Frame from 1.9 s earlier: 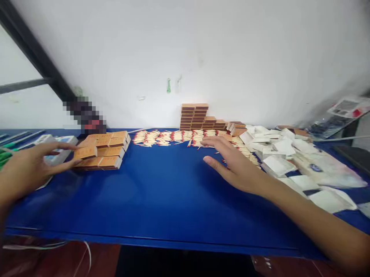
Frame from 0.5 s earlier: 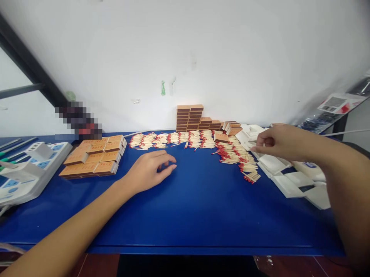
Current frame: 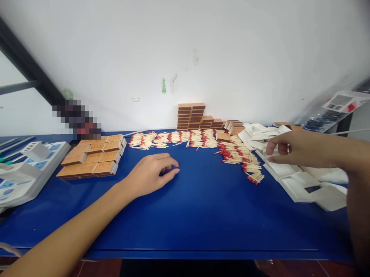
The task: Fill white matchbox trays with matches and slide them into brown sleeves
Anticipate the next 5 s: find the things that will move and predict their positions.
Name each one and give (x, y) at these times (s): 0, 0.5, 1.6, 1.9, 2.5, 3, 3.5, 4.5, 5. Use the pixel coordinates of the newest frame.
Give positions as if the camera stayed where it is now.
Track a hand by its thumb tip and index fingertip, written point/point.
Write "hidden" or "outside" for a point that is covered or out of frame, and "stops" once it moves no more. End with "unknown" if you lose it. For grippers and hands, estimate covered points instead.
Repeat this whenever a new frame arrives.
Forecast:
white matchbox tray: (280, 165) hidden (201, 178) (199, 178) (195, 177) (193, 177) (193, 177) (196, 178) (193, 176)
small bunch of red-tipped matches: hidden hidden (228, 163) (226, 165) (225, 166) (224, 165) (223, 165) (198, 181) hidden
left hand: (177, 169)/(178, 169) (177, 171)/(178, 171) (194, 186)/(192, 173) (191, 184)/(191, 174) (187, 183)/(187, 174) (187, 183)/(187, 173) (187, 183)/(187, 174) (192, 184)/(191, 174) (187, 183)/(185, 174)

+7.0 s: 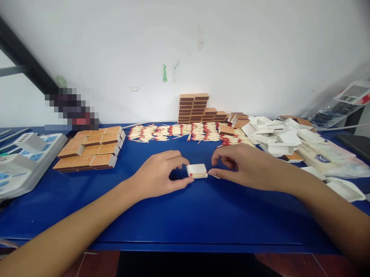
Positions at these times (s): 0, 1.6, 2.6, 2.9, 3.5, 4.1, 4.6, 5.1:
small bunch of red-tipped matches: hidden hidden hidden hidden (233, 154) (231, 156) (231, 157) (204, 167)

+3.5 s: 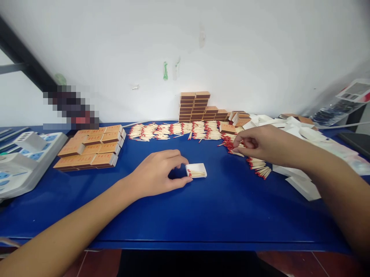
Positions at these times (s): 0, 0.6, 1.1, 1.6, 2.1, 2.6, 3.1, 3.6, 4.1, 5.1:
small bunch of red-tipped matches: (236, 152) (234, 154) (234, 155) (207, 165) (204, 173) hidden hidden hidden hidden hidden
small bunch of red-tipped matches: hidden hidden hidden hidden hidden (234, 153) (233, 155) (234, 154) (235, 156) (203, 171)
left hand: (189, 177)/(188, 168) (189, 178)/(189, 169) (189, 178)/(189, 169) (195, 179)/(195, 169) (196, 181)/(196, 170) (192, 180)/(192, 171) (190, 180)/(190, 171) (192, 180)/(192, 170) (190, 180)/(190, 171) (196, 180)/(194, 169)
right hand: (236, 150)/(240, 153) (238, 156)/(253, 158) (239, 158)/(248, 160) (210, 169)/(218, 171) (211, 172)/(215, 177) (233, 153)/(240, 156) (234, 158)/(242, 160) (235, 159)/(241, 161) (237, 155)/(244, 160) (206, 169)/(206, 172)

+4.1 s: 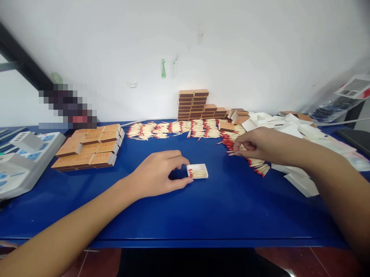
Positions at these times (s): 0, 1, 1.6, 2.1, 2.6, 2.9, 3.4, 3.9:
small bunch of red-tipped matches: (234, 154) (201, 169) (202, 172) hidden hidden hidden hidden hidden
small bunch of red-tipped matches: hidden hidden hidden (232, 151) (233, 153) (230, 154) (228, 154) (220, 156)
right hand: (236, 152)/(243, 158) (205, 167)/(205, 170) (207, 167)/(208, 171) (230, 152)/(236, 155) (238, 154)/(249, 155) (233, 154)/(240, 159) (224, 154)/(234, 157) (216, 158)/(225, 161)

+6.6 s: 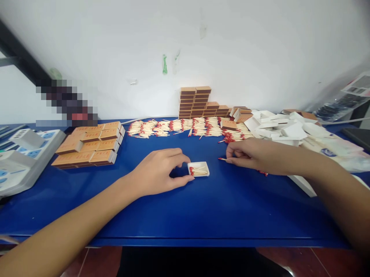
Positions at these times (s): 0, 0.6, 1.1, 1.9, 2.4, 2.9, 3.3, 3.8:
small bunch of red-tipped matches: (224, 159) (203, 170) (202, 172) (201, 172) (200, 173) hidden hidden hidden
right hand: (224, 163)/(236, 166) (205, 171)/(210, 175) (202, 171)/(203, 173) (203, 172)/(206, 175) (203, 173)/(208, 180) (234, 143)/(236, 145) (244, 150)/(249, 154) (239, 153)/(243, 157)

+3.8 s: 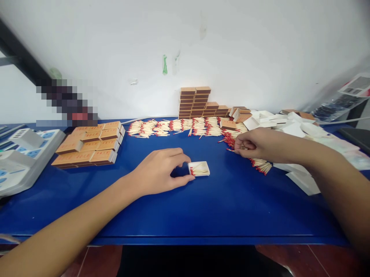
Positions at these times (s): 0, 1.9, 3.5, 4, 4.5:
right hand: (239, 152)/(243, 156) (219, 148)/(217, 149) (240, 147)/(246, 153) unknown

